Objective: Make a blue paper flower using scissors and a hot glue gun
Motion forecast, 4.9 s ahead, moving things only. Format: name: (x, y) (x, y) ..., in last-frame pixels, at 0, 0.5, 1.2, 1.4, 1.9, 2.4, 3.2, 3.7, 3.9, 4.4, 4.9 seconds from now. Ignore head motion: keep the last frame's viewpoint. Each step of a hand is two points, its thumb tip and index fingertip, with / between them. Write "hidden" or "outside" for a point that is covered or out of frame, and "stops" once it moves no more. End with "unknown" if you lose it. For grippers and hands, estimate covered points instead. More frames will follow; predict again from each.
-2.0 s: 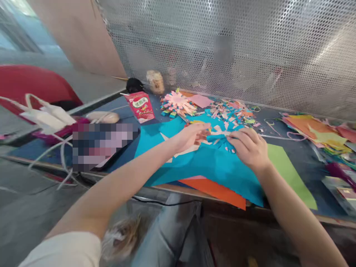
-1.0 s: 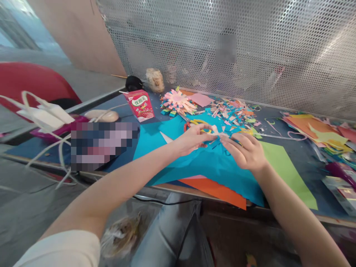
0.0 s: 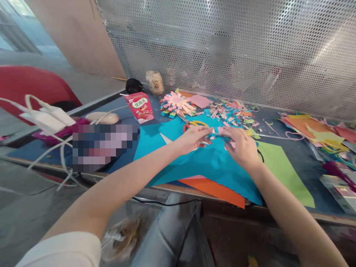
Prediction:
pink and blue paper flower: (217, 136) (216, 141) (217, 139) (212, 141) (210, 150) (212, 151) (211, 153) (230, 126) (237, 122) (220, 154) (221, 147)
left hand: (216, 130)/(212, 132) (212, 123)/(212, 122) (213, 128)/(209, 129) (206, 116)/(208, 120) (212, 129)/(212, 118) (204, 118)/(203, 108) (210, 127)/(209, 111) (198, 109)/(200, 108) (198, 112)/(200, 113) (192, 110)/(186, 98) unknown
right hand: (225, 140)/(219, 133) (219, 139)/(225, 125) (217, 139)/(224, 124) (216, 141)/(219, 122) (212, 151)/(211, 130) (216, 151)/(213, 125) (215, 155)/(209, 126) (233, 128)/(236, 115) (239, 125)/(244, 119) (220, 152)/(219, 144) (227, 130)/(227, 124)

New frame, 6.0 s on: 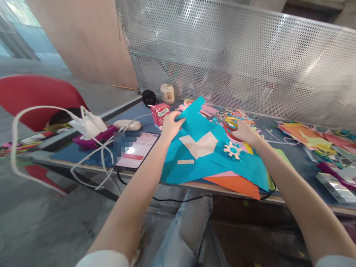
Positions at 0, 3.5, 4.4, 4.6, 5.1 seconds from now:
red and yellow scissors: (227, 125) (229, 139) (218, 149) (219, 148) (221, 146)
left hand: (187, 120)/(186, 119) (206, 125)/(204, 124) (248, 100)/(246, 98) (242, 93)/(240, 94) (209, 157)/(205, 140)
right hand: (225, 128)/(228, 127) (224, 142)/(226, 147) (215, 153)/(217, 150) unknown

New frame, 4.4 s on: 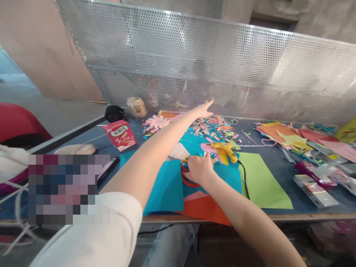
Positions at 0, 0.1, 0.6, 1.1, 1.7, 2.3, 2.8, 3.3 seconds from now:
red and yellow scissors: (185, 165) (184, 164) (181, 161) (192, 154) (208, 144) (200, 149) stops
small blue paper rectangle: (167, 188) (167, 188) (166, 185) (162, 140) (170, 127) (160, 118) (160, 119) (162, 121)
left hand: (216, 106)/(215, 103) (208, 100)/(207, 100) (170, 179)/(170, 157) (159, 133)/(156, 124) (171, 138)/(171, 136) (161, 130)/(158, 134) (163, 132)/(161, 135) (165, 133)/(157, 141)

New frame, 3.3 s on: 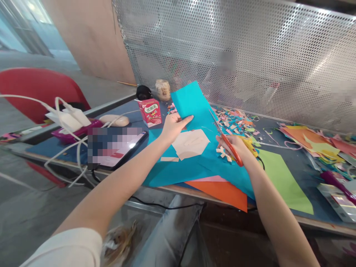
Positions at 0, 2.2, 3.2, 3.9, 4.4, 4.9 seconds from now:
small blue paper rectangle: (192, 105) (192, 106) (199, 114) (201, 117) (202, 118) (205, 122)
left hand: (194, 117)/(185, 123) (196, 118)/(187, 125) (202, 125)/(192, 129) (204, 128)/(201, 129) (204, 130)/(198, 133) (206, 134)/(199, 136)
right hand: (214, 138)/(220, 148) (214, 137)/(219, 150) (214, 135)/(216, 147) (215, 132)/(217, 148) stops

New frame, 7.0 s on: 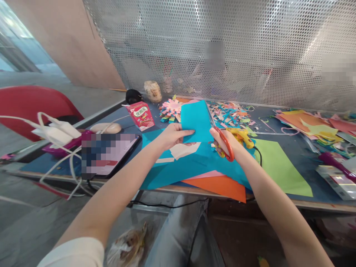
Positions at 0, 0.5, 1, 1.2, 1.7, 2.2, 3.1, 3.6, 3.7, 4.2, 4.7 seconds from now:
red and yellow scissors: (217, 131) (216, 131) (216, 133) (212, 135) stops
small blue paper rectangle: (196, 122) (196, 123) (167, 99) (167, 98) (171, 97) (172, 98) (179, 103) (183, 107) (184, 107) (177, 101) (179, 101)
left hand: (197, 132)/(195, 131) (197, 134)/(191, 135) (177, 110)/(172, 112) (174, 109)/(172, 112) (178, 110)/(174, 118) (178, 112)/(171, 122) (184, 116)/(176, 126) (189, 119)/(185, 124) (188, 119)/(185, 123) (172, 108)/(170, 108) (175, 109)/(174, 111)
right hand: (206, 128)/(215, 141) (206, 128)/(214, 143) (205, 128)/(209, 142) (202, 136)/(209, 145) unknown

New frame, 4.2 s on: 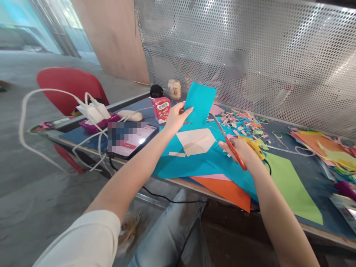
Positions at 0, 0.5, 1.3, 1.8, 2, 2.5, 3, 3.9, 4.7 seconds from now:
red and yellow scissors: (228, 142) (227, 141) (229, 138) (229, 138) (229, 138) (232, 138) (228, 143) (227, 144) (246, 133)
small blue paper rectangle: (199, 103) (201, 103) (211, 115) (211, 116) (211, 117) (196, 99) (207, 112) (204, 115) hidden
left hand: (194, 108)/(191, 108) (196, 110)/(194, 111) (213, 127)/(203, 128) (211, 127)/(200, 130) (211, 127)/(201, 128) (191, 107)/(191, 107) (198, 108)/(193, 113) (197, 111)/(196, 114) (209, 141)/(211, 131)
right hand: (216, 144)/(227, 151) (217, 141)/(222, 153) (221, 136)/(221, 149) (220, 137)/(222, 149) (219, 137)/(223, 150) (220, 139)/(229, 149) (216, 146)/(226, 151) (214, 150)/(228, 156) (234, 129)/(238, 140)

